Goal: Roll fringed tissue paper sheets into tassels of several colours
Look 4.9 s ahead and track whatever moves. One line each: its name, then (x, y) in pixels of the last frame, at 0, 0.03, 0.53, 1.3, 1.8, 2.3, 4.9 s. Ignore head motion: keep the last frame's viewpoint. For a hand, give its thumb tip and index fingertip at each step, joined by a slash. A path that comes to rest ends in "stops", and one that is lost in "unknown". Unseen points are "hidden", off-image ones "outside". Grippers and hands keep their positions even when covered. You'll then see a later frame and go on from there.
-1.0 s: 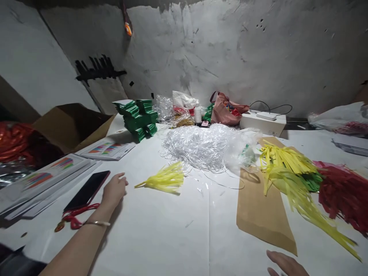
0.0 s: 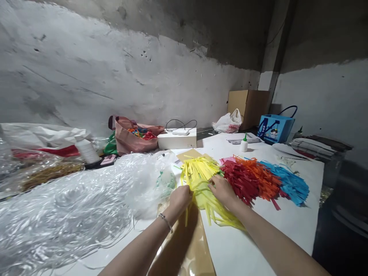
yellow fringed tissue sheet: (208, 199) (208, 199) (189, 241) outside hidden hidden outside
left hand: (195, 186)/(192, 192) (195, 185)/(192, 192) (174, 245)/(169, 268) outside unknown
right hand: (208, 184)/(210, 182) (208, 187)/(209, 184) (199, 253)/(188, 253) outside outside outside outside

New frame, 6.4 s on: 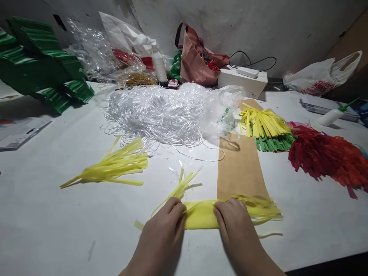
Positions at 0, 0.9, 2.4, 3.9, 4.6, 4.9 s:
yellow fringed tissue sheet: (202, 214) (200, 214) (200, 214) (198, 221) (203, 219) (204, 219)
left hand: (180, 212)/(185, 217) (180, 206)/(182, 214) (180, 212)/(181, 224) (189, 223)/(192, 232) (183, 216)/(185, 225) (184, 220)/(192, 227)
right hand: (218, 209)/(215, 215) (212, 227)/(204, 229) (217, 202)/(220, 214) (205, 223)/(207, 232) (223, 209)/(222, 219) (224, 211)/(216, 218)

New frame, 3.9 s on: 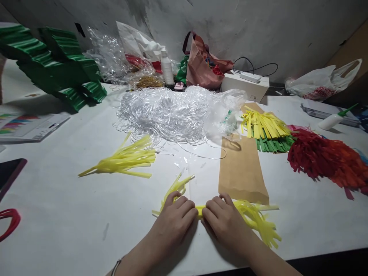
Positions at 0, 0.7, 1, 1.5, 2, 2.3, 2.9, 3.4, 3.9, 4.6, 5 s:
yellow fringed tissue sheet: (201, 211) (205, 209) (206, 209) (200, 210) (200, 212) (204, 213) (206, 220) (207, 218) (207, 216) (220, 253) (236, 250)
left hand: (193, 211)/(195, 221) (187, 206)/(188, 215) (188, 209)/(195, 216) (193, 210)/(195, 217) (192, 211)/(195, 219) (195, 212)/(198, 219) (188, 219)/(192, 227) (189, 214)/(192, 220) (198, 213)/(199, 223) (214, 263)/(209, 274) (214, 261)/(217, 266)
right hand: (206, 213)/(208, 222) (224, 201)/(222, 211) (224, 203)/(217, 209) (203, 210)/(205, 218) (211, 210)/(209, 219) (214, 211)/(211, 219) (227, 219)/(220, 225) (225, 211)/(224, 221) (216, 217)/(211, 223) (227, 255)/(216, 254) (229, 258)/(217, 256)

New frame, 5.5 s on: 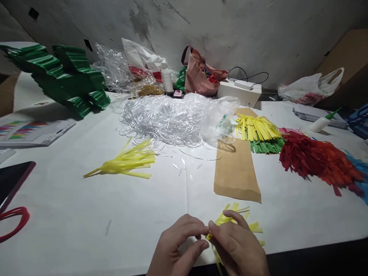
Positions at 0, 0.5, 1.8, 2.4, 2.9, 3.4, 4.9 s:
yellow fringed tissue sheet: (231, 230) (233, 223) (231, 225) (230, 219) (232, 217) (229, 227) (231, 232)
small clear plastic piece: hidden hidden hidden (181, 166) (193, 189) (202, 232) (211, 239)
left hand: (204, 241)/(211, 235) (202, 230)/(203, 240) (200, 229)/(203, 239) (182, 169)/(184, 170) (195, 192)/(192, 190) (207, 239)/(197, 235) (208, 240)/(209, 244)
right hand: (221, 240)/(211, 225) (217, 235)/(208, 237) (210, 237)/(206, 234) (222, 222)/(220, 233) (222, 221)/(215, 223) (212, 238)/(207, 244) (217, 246)/(215, 250)

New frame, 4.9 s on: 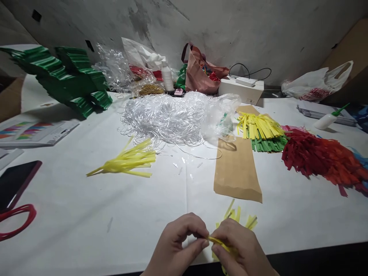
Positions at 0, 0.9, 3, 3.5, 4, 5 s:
stack of yellow fringed sheets: (259, 126) (259, 126) (259, 126) (251, 124) (292, 90) (289, 163)
stack of green fringed sheets: (269, 144) (269, 144) (269, 144) (269, 144) (269, 144) (253, 136)
small clear plastic piece: (209, 238) (193, 227) hidden hidden hidden hidden
left hand: (206, 240)/(207, 243) (183, 224)/(186, 234) (253, 110)/(250, 111) (256, 101)/(252, 100) (291, 82)/(288, 82) (254, 112)/(250, 111)
right hand: (215, 245)/(213, 250) (206, 236)/(203, 230) (256, 157)/(254, 157) unknown

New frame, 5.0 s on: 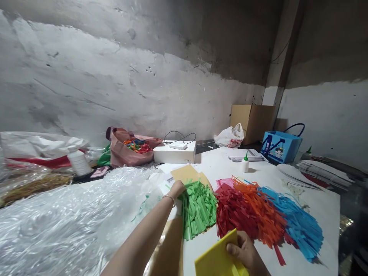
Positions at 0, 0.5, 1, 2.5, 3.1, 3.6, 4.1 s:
stack of yellow fringed sheets: (221, 262) (231, 271) (206, 229) (190, 255) stops
stack of green fringed sheets: (198, 205) (173, 242) outside hidden hidden hidden hidden
right hand: (229, 247)/(224, 246) (243, 245)/(239, 242) (191, 185)/(192, 183) unknown

